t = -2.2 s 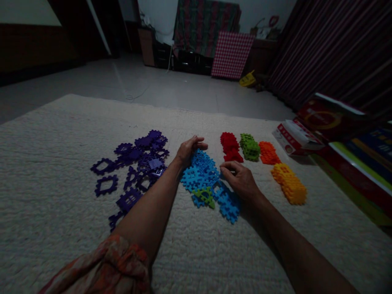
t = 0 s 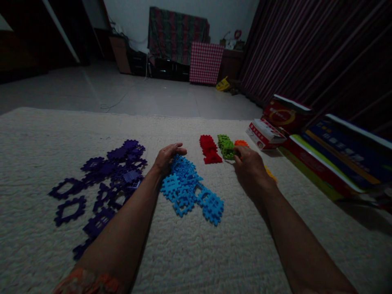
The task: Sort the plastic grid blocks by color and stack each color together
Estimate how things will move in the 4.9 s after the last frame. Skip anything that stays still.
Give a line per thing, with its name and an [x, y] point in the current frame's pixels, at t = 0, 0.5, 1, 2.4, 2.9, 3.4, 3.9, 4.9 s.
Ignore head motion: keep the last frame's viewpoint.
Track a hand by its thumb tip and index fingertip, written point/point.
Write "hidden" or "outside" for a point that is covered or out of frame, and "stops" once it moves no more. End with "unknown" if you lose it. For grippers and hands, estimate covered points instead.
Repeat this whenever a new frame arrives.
right hand: [235, 156]/[231, 151] [234, 157]/[229, 151] [235, 155]/[232, 150] [211, 163]/[208, 161] [195, 177]/[195, 176] [199, 172]/[196, 166] [197, 178]/[192, 172] [199, 181]/[199, 182]

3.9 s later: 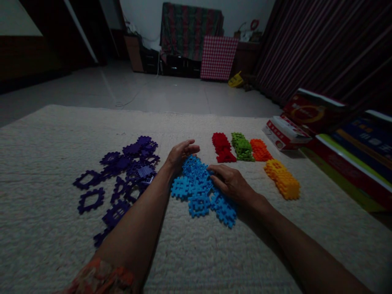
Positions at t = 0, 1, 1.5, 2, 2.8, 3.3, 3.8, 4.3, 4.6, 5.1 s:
light blue square frame block: hidden hidden [201, 166] [203, 161] [202, 160] [203, 161] [203, 142] [198, 141] [201, 140] [201, 140]
left hand: [191, 141]/[194, 141] [193, 141]/[196, 143] [192, 141]/[195, 142] [190, 140]/[195, 142] [185, 136]/[190, 140] [184, 136]/[189, 139] [184, 135]/[187, 139] [185, 136]/[188, 139] stops
right hand: [211, 177]/[205, 171] [213, 180]/[213, 181] [204, 167]/[205, 172] [205, 163]/[211, 163] [203, 168]/[201, 161] [201, 166]/[201, 160] [207, 148]/[201, 137] [199, 143]/[196, 140] [199, 151]/[195, 150] [198, 160]/[191, 158]

